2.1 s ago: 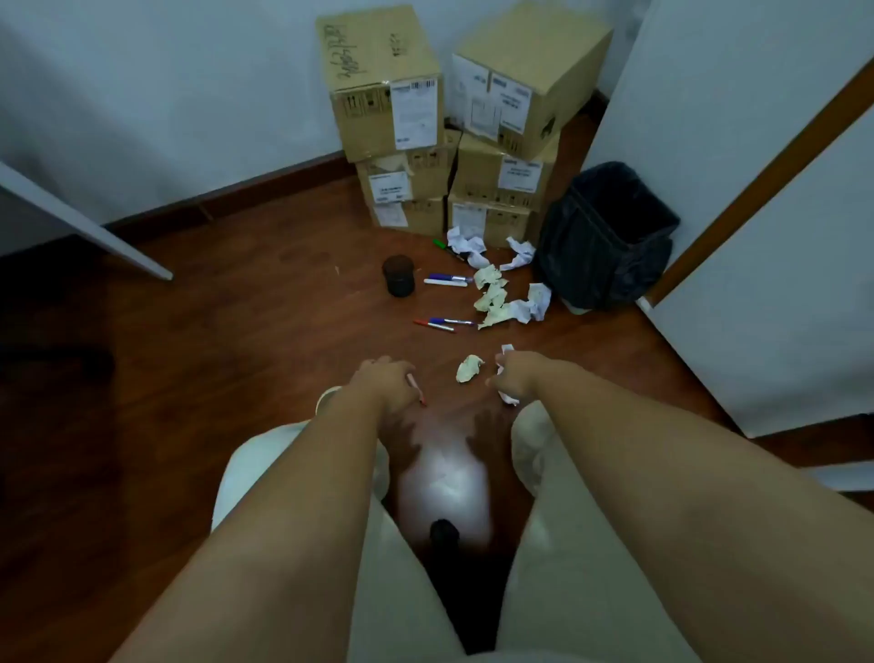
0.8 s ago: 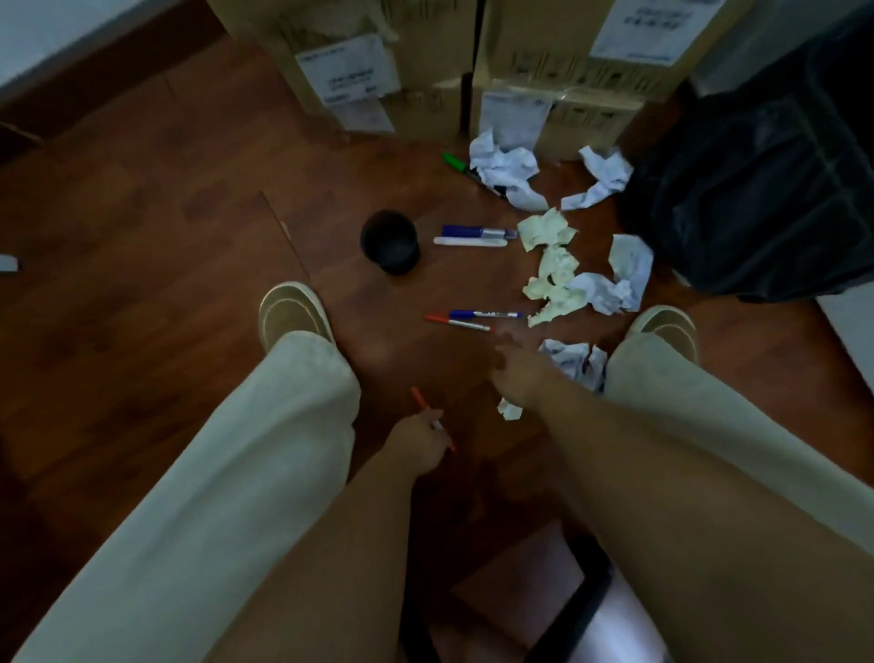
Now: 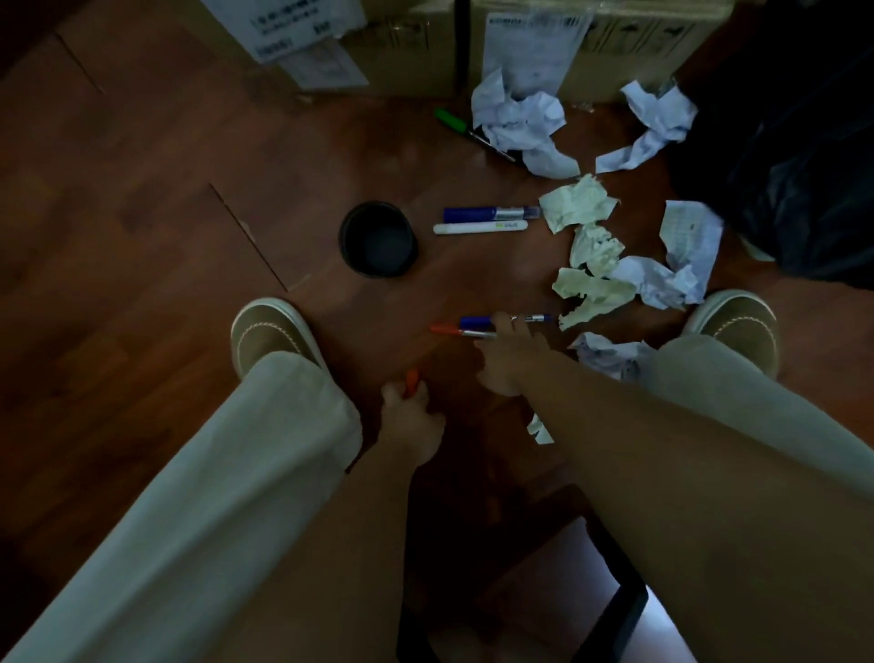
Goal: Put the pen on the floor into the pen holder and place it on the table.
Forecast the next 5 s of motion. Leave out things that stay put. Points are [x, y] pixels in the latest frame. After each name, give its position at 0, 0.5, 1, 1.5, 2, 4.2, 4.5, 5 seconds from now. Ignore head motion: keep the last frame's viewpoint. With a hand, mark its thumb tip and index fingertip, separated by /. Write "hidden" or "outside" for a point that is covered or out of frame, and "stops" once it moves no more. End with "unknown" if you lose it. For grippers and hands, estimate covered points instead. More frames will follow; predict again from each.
orange-capped marker: [412, 385] [403, 293] [358, 230] [367, 217] stops
thin red-capped pen: [463, 332] [463, 329] [451, 250] [363, 238] stops
white pen: [481, 227] [481, 227] [481, 227] [481, 227] [475, 230] [392, 225] stops
thick blue marker: [492, 213] [492, 213] [492, 213] [492, 213] [492, 213] [461, 198] [484, 230] [430, 274]
green-capped marker: [474, 135] [474, 135] [474, 135] [474, 135] [474, 135] [474, 135] [481, 183] [494, 124]
left hand: [439, 409]/[425, 381] [402, 285]/[404, 276] [352, 224]/[341, 198] [379, 271]/[380, 260] [477, 350]/[496, 327] [464, 248]/[481, 217] [475, 261]/[481, 226] [419, 272]/[425, 249]
right hand: [483, 366]/[476, 341] [482, 346]/[479, 333] [435, 272]/[448, 233] [441, 234]/[442, 194] [488, 253]/[479, 230] [481, 198]/[486, 174] [499, 225]/[507, 239] [503, 184]/[501, 162]

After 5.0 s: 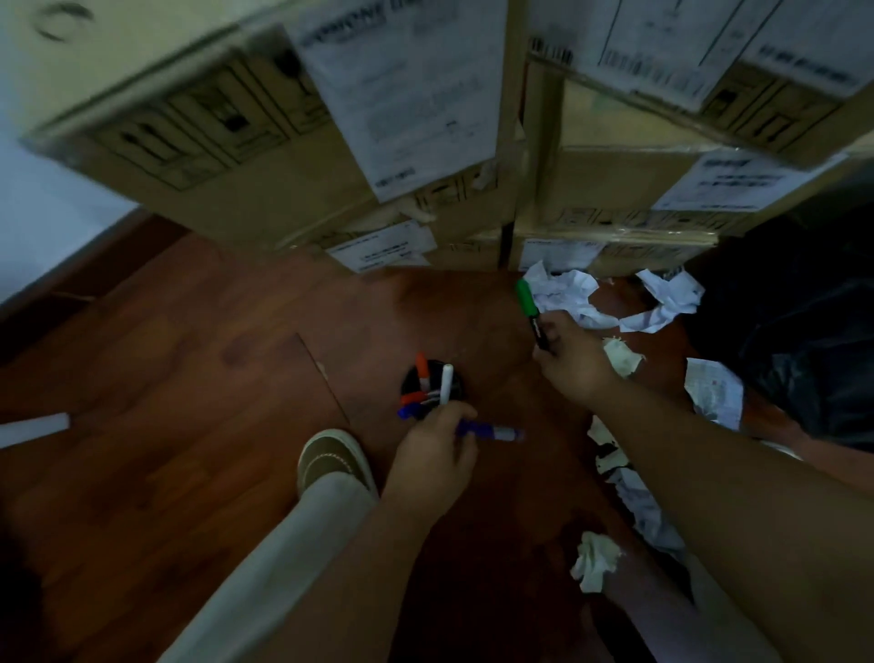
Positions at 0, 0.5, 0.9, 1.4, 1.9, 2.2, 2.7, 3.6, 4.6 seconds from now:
thick blue marker: [481, 431] [394, 408] hidden hidden hidden hidden hidden hidden hidden
green-capped marker: [533, 314] [460, 370] [437, 391] stops
black mesh pen holder: [432, 390] [432, 390] [432, 390] [454, 409] [670, 587] outside hidden hidden hidden
left hand: [472, 435]/[478, 413] [408, 400]/[398, 391] [381, 363]/[385, 380] [388, 391]/[427, 409] [637, 626]/[634, 576] unknown
right hand: [541, 351]/[538, 333] [445, 372]/[444, 375] [453, 372]/[463, 354] [491, 378]/[478, 390] [806, 499]/[728, 516] unknown

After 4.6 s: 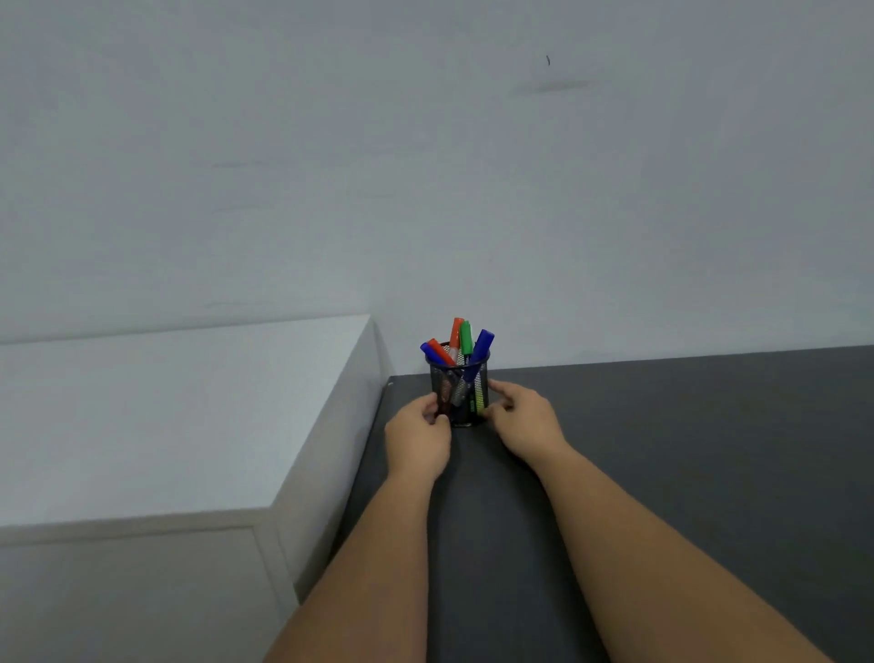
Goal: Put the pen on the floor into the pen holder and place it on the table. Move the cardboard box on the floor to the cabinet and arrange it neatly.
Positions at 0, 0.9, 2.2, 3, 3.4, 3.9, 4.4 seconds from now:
black mesh pen holder: [460, 387] [445, 351] stops
left hand: [441, 416]/[433, 391] [455, 459]/[439, 429] unknown
right hand: [493, 403]/[488, 376] [481, 440]/[475, 423] unknown

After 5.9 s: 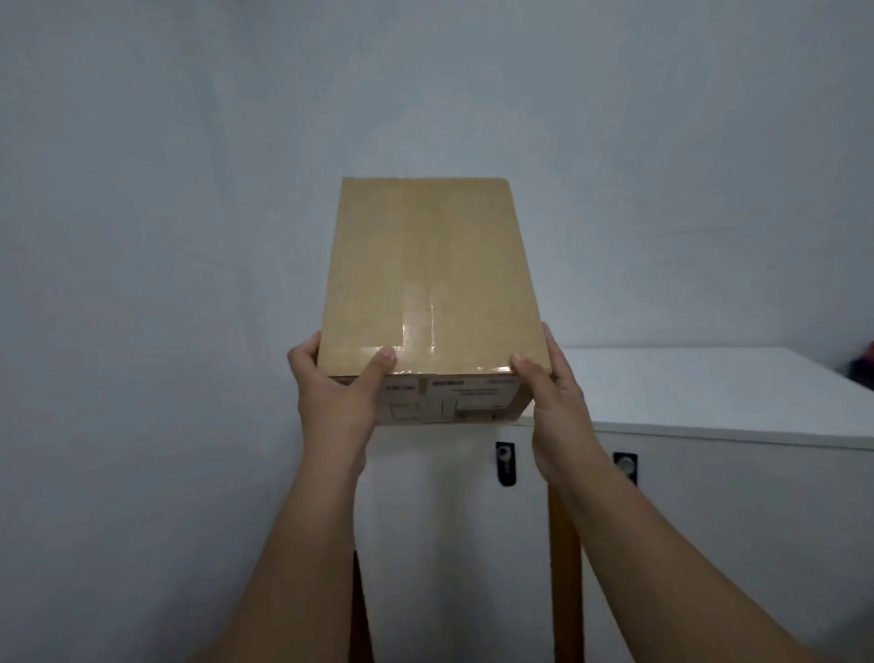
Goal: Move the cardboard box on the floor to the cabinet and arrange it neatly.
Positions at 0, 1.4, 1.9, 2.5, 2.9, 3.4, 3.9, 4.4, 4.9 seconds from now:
cardboard box with wide shipping labels: [430, 301] [769, 321] [734, 334] stops
cardboard box marked 35/51: outside outside outside outside outside outside [106, 456] [392, 320] [557, 355]
left hand: [390, 347]/[332, 332] [694, 308]/[677, 275] [511, 386]/[500, 357] outside outside outside [17, 558]/outside [322, 351]/[312, 342] [500, 343]/[487, 297]
right hand: [512, 357]/[535, 321] [858, 270]/[840, 274] [592, 320]/[578, 309] [173, 645]/[181, 621] outside outside [191, 492]/[214, 474] [472, 336]/[494, 324] [602, 319]/[619, 301]

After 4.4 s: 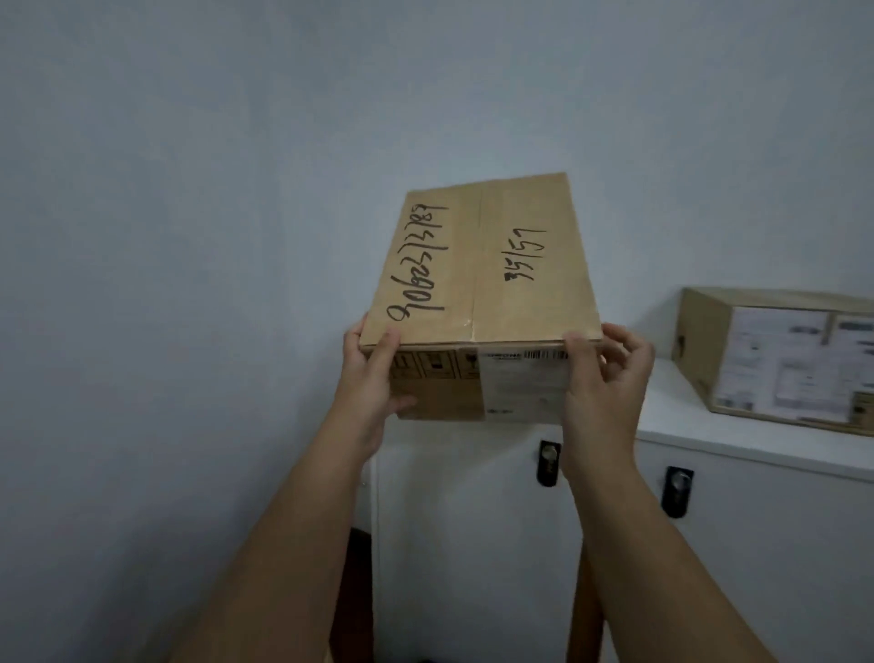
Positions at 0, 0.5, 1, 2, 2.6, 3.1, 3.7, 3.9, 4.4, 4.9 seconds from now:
cardboard box marked 35/51: [481, 301] [649, 358] [658, 336] [647, 337] [531, 369] stops
plain-topped cardboard box with small label: outside outside outside outside outside outside outside [252, 603] [280, 338] [468, 358]
left hand: [395, 324]/[378, 313] [572, 338]/[563, 289] [586, 334]/[580, 278] [569, 344]/[554, 295] [246, 595]/[218, 585] outside outside [200, 646]/[159, 648] [226, 412]/[174, 389] [404, 344]/[366, 294]
right hand: [574, 329]/[601, 318] [693, 327]/[710, 310] [708, 320]/[706, 297] [689, 323]/[700, 290] [366, 578]/[364, 534] outside outside/[338, 654] [307, 595]/[327, 581] [344, 394]/[371, 374] [514, 349]/[560, 305]

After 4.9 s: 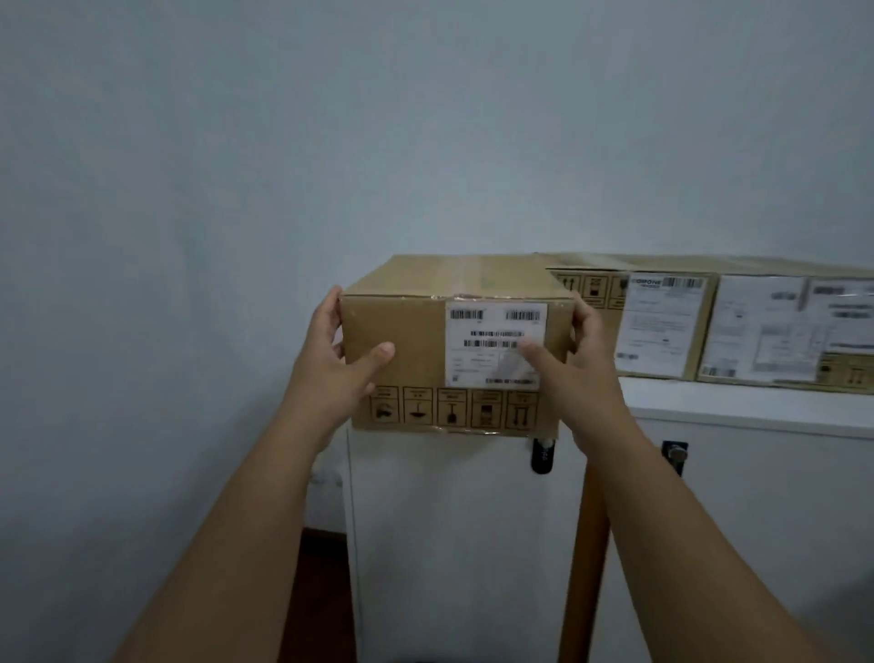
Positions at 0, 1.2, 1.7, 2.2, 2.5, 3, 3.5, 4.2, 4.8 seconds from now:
plain-topped cardboard box with small label: [457, 349] [459, 311] stops
torn cardboard box marked 38/51: outside outside outside outside outside outside [273, 291] outside outside
left hand: [390, 340]/[333, 279] [252, 598]/[240, 554] outside outside outside outside [153, 415]/[112, 364] [818, 233]/[766, 111] [741, 267]/[751, 209]
right hand: [523, 337]/[569, 283] [388, 500]/[379, 463] outside outside outside outside/[168, 636] [522, 459]/[564, 383] outside outside

